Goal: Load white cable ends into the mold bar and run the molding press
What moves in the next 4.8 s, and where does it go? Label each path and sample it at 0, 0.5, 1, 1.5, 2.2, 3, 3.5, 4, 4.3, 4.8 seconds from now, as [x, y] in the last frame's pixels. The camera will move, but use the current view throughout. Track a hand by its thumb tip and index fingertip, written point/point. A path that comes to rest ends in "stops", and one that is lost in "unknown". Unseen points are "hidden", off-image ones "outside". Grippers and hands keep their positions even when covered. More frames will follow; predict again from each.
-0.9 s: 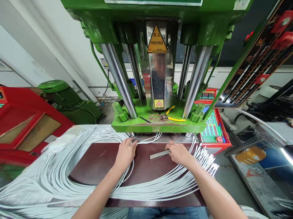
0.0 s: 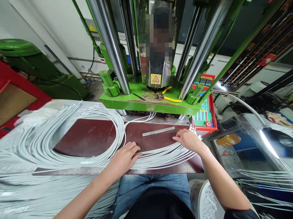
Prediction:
metal mold bar: [158, 131] [158, 131] [158, 131] [158, 131] [158, 131] [158, 131] [158, 131] [158, 131] [158, 131] [153, 133]
bunch of white cables: hidden [160, 142] [159, 141] [182, 138] [173, 154] [173, 149] [173, 151] [171, 152] [167, 154] [155, 152]
left hand: [140, 153]/[139, 153] [140, 146]/[138, 150] [143, 151]/[143, 146] [136, 179]/[138, 176] [174, 153]/[179, 157] [173, 148]/[174, 153] [174, 146]/[177, 149] [173, 145]/[174, 148] [169, 148]/[170, 150] [160, 145]/[160, 148]
right hand: [173, 137]/[177, 138] [161, 148]/[161, 141] [163, 140]/[164, 139] [179, 128]/[180, 136] [165, 131]/[154, 143] [165, 126]/[156, 133] [163, 134]/[153, 135] [162, 138]/[153, 142] [160, 133]/[152, 140] [156, 134]/[157, 132]

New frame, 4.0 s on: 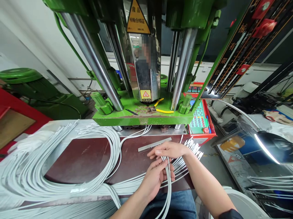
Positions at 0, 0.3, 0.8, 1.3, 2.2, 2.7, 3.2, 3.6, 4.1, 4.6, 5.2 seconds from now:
metal mold bar: [155, 144] [155, 144] [149, 147] [156, 145] [157, 147] [155, 148] [157, 148] stops
bunch of white cables: [167, 168] [162, 171] [150, 169] [155, 167] [157, 167] stops
left hand: [169, 160]/[171, 163] [165, 163]/[167, 166] [155, 161]/[156, 164] [161, 160]/[160, 170] [159, 158]/[160, 163] [160, 159]/[157, 168] [155, 158]/[155, 162] [157, 160]/[155, 167] [155, 158]/[155, 160] [151, 158]/[154, 161] [152, 156]/[154, 159]
right hand: [155, 154]/[148, 158] [153, 148]/[147, 156] [152, 148]/[153, 145] [154, 142]/[150, 139] [156, 144]/[151, 142] [154, 147]/[149, 145] [156, 146]/[152, 144] [156, 148]/[150, 146] [158, 147]/[152, 144] [158, 145]/[153, 144] [157, 147]/[152, 145]

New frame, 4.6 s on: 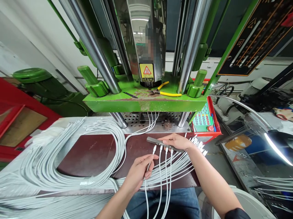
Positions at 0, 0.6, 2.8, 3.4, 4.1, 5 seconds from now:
metal mold bar: hidden hidden [153, 115] [160, 152] [161, 157] [169, 159]
bunch of white cables: [151, 125] [151, 125] [149, 132] [164, 179] [165, 181] [173, 183]
white plastic runner scrap: hidden hidden [151, 118] [163, 158] [169, 162] hidden
left hand: [155, 154]/[157, 158] [156, 153]/[158, 155] [155, 133]/[159, 135] [148, 142]/[153, 147] [155, 146]/[159, 151] [159, 151]/[165, 155]
right hand: [162, 142]/[156, 141] [160, 144]/[155, 142] [162, 106]/[161, 108] [180, 149]/[177, 139] [179, 162]/[174, 144] [215, 157]/[212, 157]

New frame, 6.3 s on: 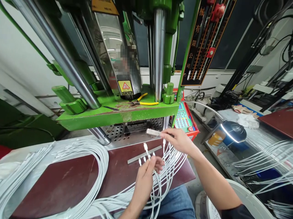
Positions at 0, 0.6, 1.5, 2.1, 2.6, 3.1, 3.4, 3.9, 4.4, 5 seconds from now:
metal mold bar: [158, 134] [153, 137] [136, 133] [114, 133] [133, 143] [132, 143] [137, 142] stops
bunch of white cables: [156, 170] [163, 162] [100, 145] [108, 164] [95, 174] [100, 165] [108, 160] [113, 160] [122, 162] [125, 161]
single white cable: [164, 144] [162, 147] [145, 147] [129, 144] [124, 148] [127, 143] [133, 141] [141, 140] [143, 139] [143, 139]
left hand: [157, 158]/[163, 167] [170, 164]/[175, 176] [80, 144]/[87, 145] [129, 153]/[137, 159] [125, 158]/[131, 165] [127, 150]/[131, 158] [134, 147]/[136, 156] [139, 148]/[144, 144] [141, 148]/[146, 139] [143, 146]/[147, 139]
right hand: [160, 134]/[159, 138] [156, 138]/[154, 139] [142, 137]/[141, 137] [121, 135]/[120, 133] [135, 147]/[139, 143] [137, 146]/[139, 142] [140, 128]/[133, 127] [146, 135]/[139, 135] [148, 137]/[142, 135] [148, 136]/[143, 135]

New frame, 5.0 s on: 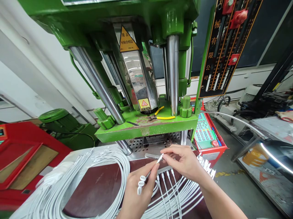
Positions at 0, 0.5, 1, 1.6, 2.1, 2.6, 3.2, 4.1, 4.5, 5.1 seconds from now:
bunch of white cables: [142, 182] [142, 180] [140, 179] [140, 177] [140, 177] [140, 176] [141, 175] [133, 170] [134, 170] [45, 177]
single white cable: [160, 159] [160, 158] [160, 159] [160, 159] [160, 159] [160, 159] [160, 158] [158, 155] [160, 156] [184, 138]
left hand: [160, 167]/[164, 158] [159, 166]/[164, 158] [160, 167]/[164, 158] [159, 167]/[164, 159] [160, 166]/[164, 162] [159, 166]/[164, 162] [159, 165]/[164, 160] [156, 160]/[160, 164] [159, 161]/[161, 166] [60, 159]/[91, 153]
right hand: [165, 156]/[159, 154] [165, 155]/[159, 155] [165, 156]/[160, 155] [165, 155]/[160, 155] [164, 155]/[160, 156] [164, 155]/[160, 156] [164, 155]/[160, 156] [165, 147]/[162, 151] [163, 149]/[161, 155] [188, 134]/[184, 137]

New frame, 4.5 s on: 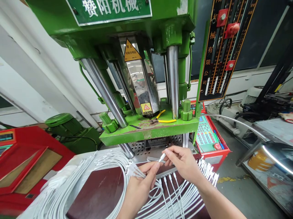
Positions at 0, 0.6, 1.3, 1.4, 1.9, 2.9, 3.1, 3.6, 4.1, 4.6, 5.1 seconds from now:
bunch of white cables: [137, 172] [55, 178] [31, 182] [25, 181] [61, 181] hidden hidden hidden hidden hidden hidden
single white cable: [162, 158] [185, 141] [96, 130] [76, 146] outside [167, 157] [168, 155] [161, 159] stops
left hand: [161, 163]/[164, 169] [69, 160]/[97, 155] [44, 162]/[80, 161] [36, 163]/[71, 162] [71, 171]/[77, 182] [170, 161]/[172, 175] [169, 158]/[174, 163] [161, 160]/[164, 166] [161, 159]/[161, 166] stops
right hand: [165, 151]/[163, 158] [189, 136]/[186, 139] [136, 191]/[135, 194] [135, 192]/[137, 197] outside [166, 146]/[164, 153] [167, 145]/[167, 153] [161, 153]/[161, 158] stops

